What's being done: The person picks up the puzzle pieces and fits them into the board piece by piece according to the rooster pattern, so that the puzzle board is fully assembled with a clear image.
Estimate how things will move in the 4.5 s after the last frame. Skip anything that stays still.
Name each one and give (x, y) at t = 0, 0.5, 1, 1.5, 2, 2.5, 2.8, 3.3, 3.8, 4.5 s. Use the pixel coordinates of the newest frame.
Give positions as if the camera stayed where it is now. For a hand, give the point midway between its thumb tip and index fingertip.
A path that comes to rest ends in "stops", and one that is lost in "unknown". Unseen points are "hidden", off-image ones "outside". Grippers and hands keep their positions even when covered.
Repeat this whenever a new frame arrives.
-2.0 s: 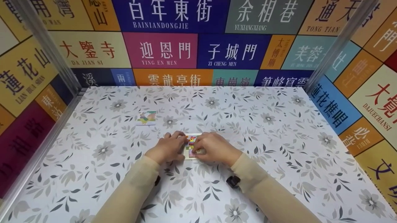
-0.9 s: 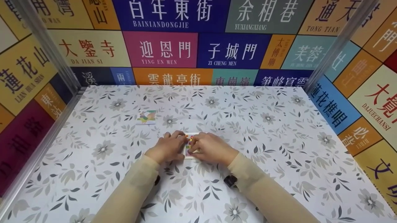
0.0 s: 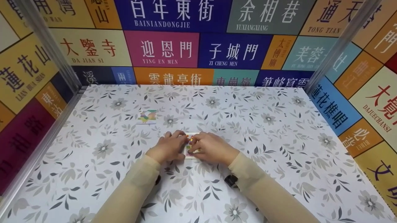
right hand: (194, 152) (197, 151) (209, 147) (219, 147) (227, 148) (232, 151) stops

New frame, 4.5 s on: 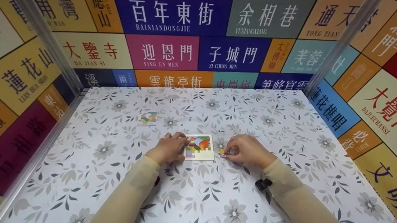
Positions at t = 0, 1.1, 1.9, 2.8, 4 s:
yellow and purple puzzle piece: (224, 152) (218, 151) (209, 151) (197, 153) (197, 153)
right hand: (229, 153) (223, 151) (213, 152) (204, 153) (205, 154)

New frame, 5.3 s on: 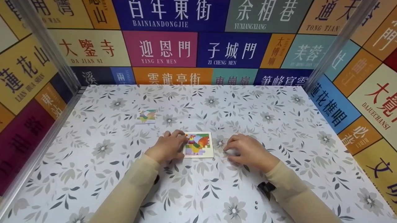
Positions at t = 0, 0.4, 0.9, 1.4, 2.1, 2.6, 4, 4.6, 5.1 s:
purple and green puzzle piece: hidden (237, 156) (238, 160) (237, 161) (230, 156) (221, 154) (206, 152) stops
right hand: (230, 152) (235, 154) (239, 157) (241, 158) (233, 155) (226, 151) (213, 152) stops

